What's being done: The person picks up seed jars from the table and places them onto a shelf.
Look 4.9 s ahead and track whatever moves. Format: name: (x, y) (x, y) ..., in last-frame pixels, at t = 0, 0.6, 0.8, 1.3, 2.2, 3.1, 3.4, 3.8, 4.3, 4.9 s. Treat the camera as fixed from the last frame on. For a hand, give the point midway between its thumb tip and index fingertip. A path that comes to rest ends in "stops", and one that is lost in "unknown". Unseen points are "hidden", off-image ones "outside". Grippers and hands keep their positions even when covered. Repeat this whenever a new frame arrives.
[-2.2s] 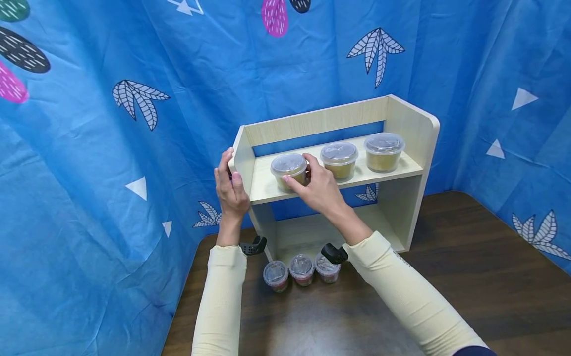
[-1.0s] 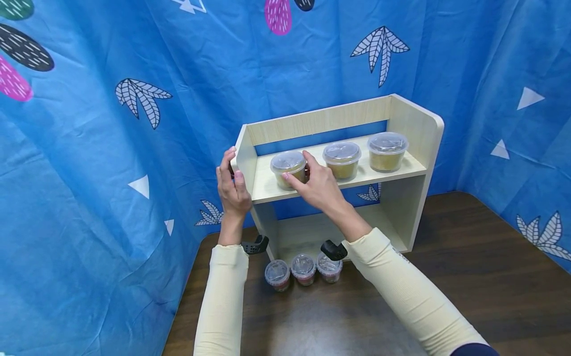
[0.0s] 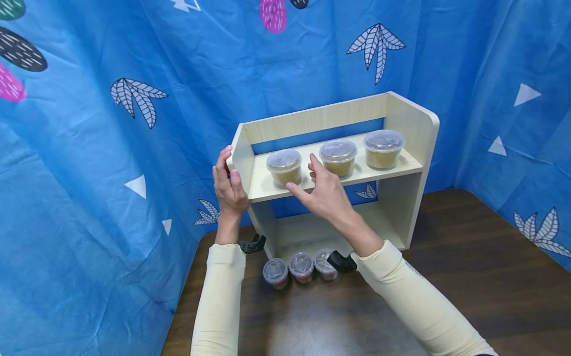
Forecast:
right hand: (300, 169) (313, 181) (318, 185) (329, 193) (335, 206) (341, 217) (342, 221) (343, 227) (341, 234) (339, 241)

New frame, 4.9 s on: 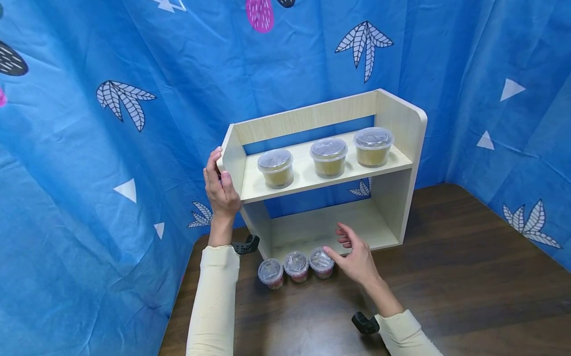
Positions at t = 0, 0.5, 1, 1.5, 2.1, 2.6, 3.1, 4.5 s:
right hand: (332, 239) (330, 244) (329, 248) (328, 252) (325, 258) (325, 262) stops

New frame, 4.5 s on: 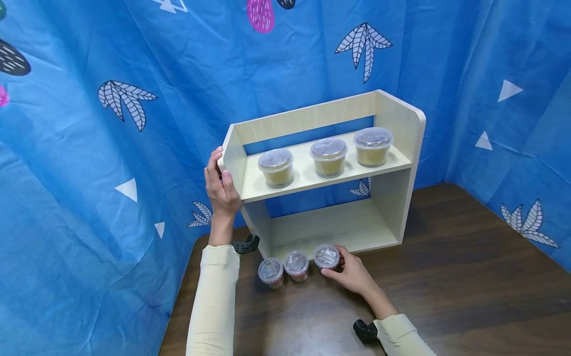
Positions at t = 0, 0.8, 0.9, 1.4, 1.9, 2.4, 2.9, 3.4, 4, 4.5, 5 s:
small clear lidded jar of red seeds: (327, 259) (335, 253) (336, 252) (343, 247) (351, 241) (358, 237) (363, 236) (369, 231) (374, 229) stops
right hand: (328, 262) (336, 255) (337, 254) (345, 250) (352, 244) (360, 240) (366, 238) (371, 234) (377, 231) stops

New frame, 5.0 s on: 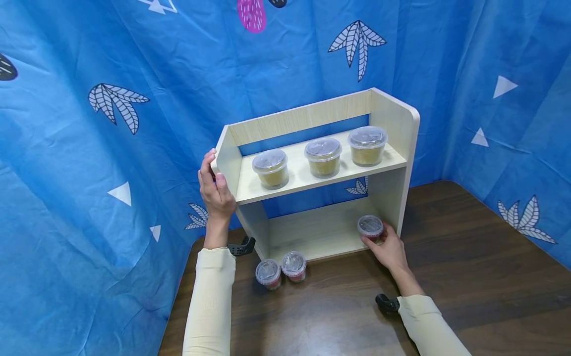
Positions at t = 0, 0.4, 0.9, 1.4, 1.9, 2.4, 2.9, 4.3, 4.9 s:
right hand: (376, 232) (380, 235) (384, 233) (382, 226) (372, 229) (359, 235) (347, 243) (328, 258) (319, 263)

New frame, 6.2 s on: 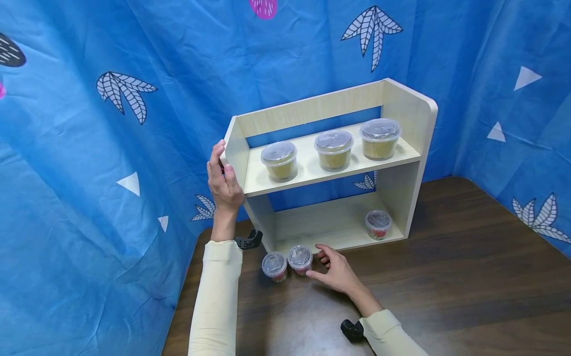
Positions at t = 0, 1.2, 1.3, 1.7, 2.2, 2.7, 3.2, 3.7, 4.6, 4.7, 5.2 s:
small clear lidded jar of red seeds: (301, 260) (300, 260) (301, 260) (300, 260) (301, 259) (306, 256) (314, 251) (325, 241) (341, 230) stops
right hand: (312, 262) (302, 262) (302, 261) (301, 260) (301, 260) (306, 258) (314, 252) (325, 243) (342, 233) stops

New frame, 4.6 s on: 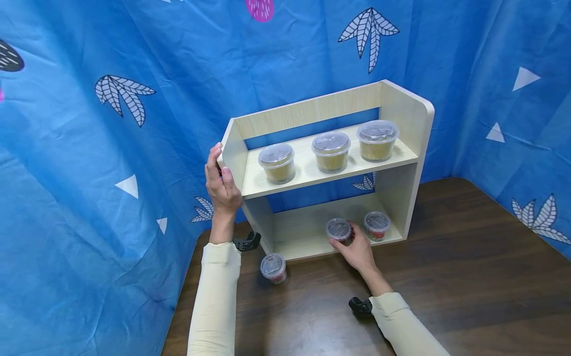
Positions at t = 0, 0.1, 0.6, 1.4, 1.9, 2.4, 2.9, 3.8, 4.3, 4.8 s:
right hand: (341, 234) (342, 233) (345, 232) (344, 233) (345, 232) (350, 235) (353, 244) (315, 260) (302, 267) (295, 268)

